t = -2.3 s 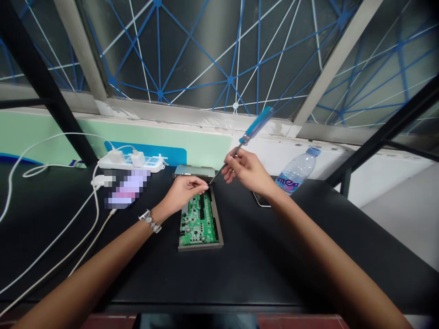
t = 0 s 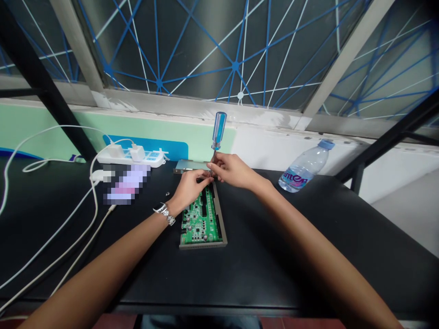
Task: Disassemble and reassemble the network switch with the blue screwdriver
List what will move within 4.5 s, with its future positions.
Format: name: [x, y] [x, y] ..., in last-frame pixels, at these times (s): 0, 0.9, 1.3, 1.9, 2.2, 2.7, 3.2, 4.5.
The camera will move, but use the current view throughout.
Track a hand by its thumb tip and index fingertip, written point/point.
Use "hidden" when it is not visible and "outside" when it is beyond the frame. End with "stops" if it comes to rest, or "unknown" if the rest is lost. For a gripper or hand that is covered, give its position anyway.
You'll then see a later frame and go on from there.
right hand: [210, 166]/[213, 170] [210, 164]/[211, 165] [206, 164]/[212, 166] [210, 166]/[211, 167] [208, 165]/[215, 166] [211, 164]/[208, 162] [209, 164]/[214, 165] [208, 160]/[216, 164]

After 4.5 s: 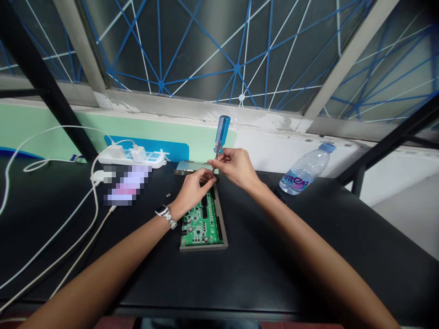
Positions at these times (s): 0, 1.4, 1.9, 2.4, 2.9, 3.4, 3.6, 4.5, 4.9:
left hand: [215, 179]/[216, 178] [214, 179]/[218, 180] [214, 178]/[219, 179] [207, 182]/[212, 179] [199, 183]/[203, 186] [201, 182]/[203, 186] [194, 178]/[195, 182] [163, 193]/[168, 195] [189, 190]/[189, 192]
right hand: [209, 161]/[218, 166] [215, 155]/[218, 153] [212, 155]/[221, 151] [214, 154]/[222, 153] [215, 153]/[222, 153] [215, 152]/[225, 151] [214, 152]/[224, 150] stops

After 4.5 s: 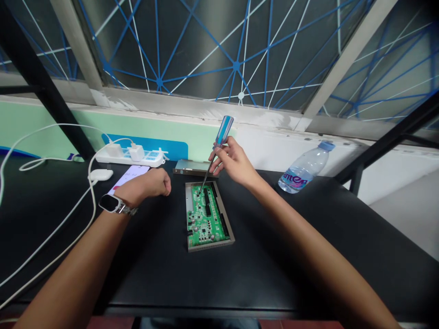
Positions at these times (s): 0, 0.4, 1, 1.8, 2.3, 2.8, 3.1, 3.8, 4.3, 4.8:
blue-handled screwdriver: [217, 148] [221, 151] [226, 149] [229, 146] [229, 145] [229, 144] [230, 141] [231, 142] [225, 145] [220, 146]
open network switch with green circuit board: [207, 215] [207, 215] [207, 215] [207, 215] [207, 215] [207, 215] [207, 215] [207, 215] [221, 216] [222, 216]
left hand: [162, 192]/[166, 194] [188, 189]/[188, 191] [191, 190]/[192, 189] [196, 192]/[195, 191] [198, 189]/[196, 189] [198, 187]/[197, 189] [202, 187]/[199, 188] [190, 183]/[192, 185] [201, 184]/[204, 186] [201, 184]/[205, 187]
right hand: [213, 148]/[219, 149] [210, 149]/[221, 147] [216, 143]/[226, 143] [219, 140]/[228, 138] [219, 139]/[227, 136] [218, 140]/[225, 135] [219, 139]/[226, 133] [221, 139]/[226, 130] [214, 143]/[220, 136] [207, 146]/[214, 136]

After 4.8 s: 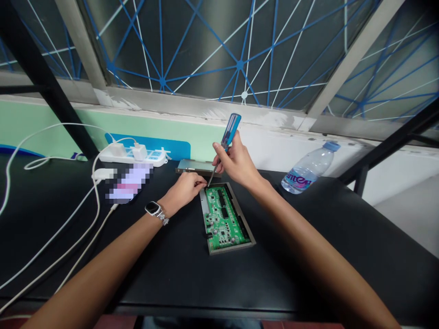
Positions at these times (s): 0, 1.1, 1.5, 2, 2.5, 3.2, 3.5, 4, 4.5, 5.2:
blue-handled screwdriver: [224, 146] [218, 146] [214, 146] stops
left hand: [204, 184]/[208, 187] [213, 177]/[215, 175] [214, 177]/[216, 177] [215, 177]/[214, 177] [214, 177]/[217, 178] stops
right hand: [212, 145]/[218, 135] [206, 158]/[210, 149] [211, 161]/[209, 162] [208, 162]/[215, 162] [210, 164]/[210, 164] [208, 163]/[211, 159] [209, 163]/[210, 164] [208, 164]/[208, 162] [207, 162]/[211, 162] [211, 154]/[216, 151]

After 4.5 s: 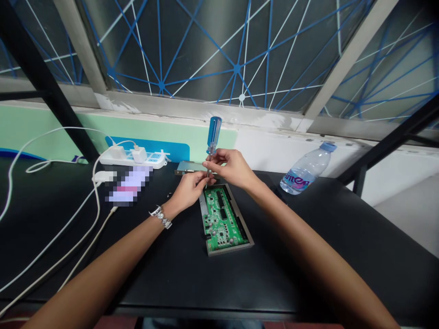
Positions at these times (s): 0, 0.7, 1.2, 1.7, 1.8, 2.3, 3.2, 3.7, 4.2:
blue-handled screwdriver: [211, 150] [212, 150] [214, 149] [212, 149] [212, 150] [213, 150] [212, 151] [235, 133] [278, 188]
left hand: [211, 178]/[216, 179] [211, 178]/[216, 178] [211, 178]/[217, 178] [209, 178]/[216, 179] [209, 178]/[216, 180] [204, 184]/[210, 181] [199, 186]/[205, 189] [200, 190]/[199, 185] [238, 224]/[238, 215]
right hand: [205, 165]/[209, 164] [208, 156]/[214, 154] [208, 153]/[220, 155] [212, 154]/[214, 152] [212, 155]/[214, 152] [211, 156]/[217, 154] [206, 159]/[215, 153] [230, 133]/[232, 138] [274, 177]/[274, 181]

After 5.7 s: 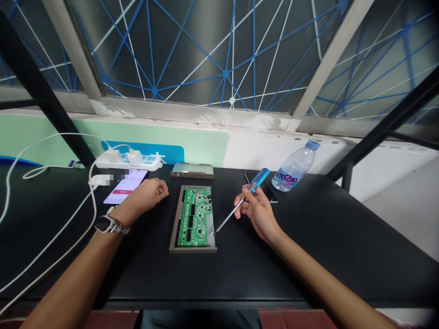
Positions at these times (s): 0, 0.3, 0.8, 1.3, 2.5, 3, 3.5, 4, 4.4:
blue-handled screwdriver: [250, 191] [250, 190] [249, 188] [223, 137] [212, 145] [197, 144] [192, 149] stops
left hand: [168, 192]/[166, 194] [180, 183]/[180, 184] [200, 192]/[206, 187] [197, 193]/[202, 185] [194, 190]/[201, 181] [189, 184]/[192, 184] [188, 184]/[190, 186] [190, 183]/[192, 186] [193, 181]/[193, 181]
right hand: [244, 187]/[246, 189] [244, 188]/[246, 189] [240, 187]/[246, 185] [214, 137]/[221, 138] [201, 149]/[205, 145] [189, 147]/[189, 145] [185, 153]/[186, 152] [187, 154]/[189, 153] [185, 155]/[185, 152]

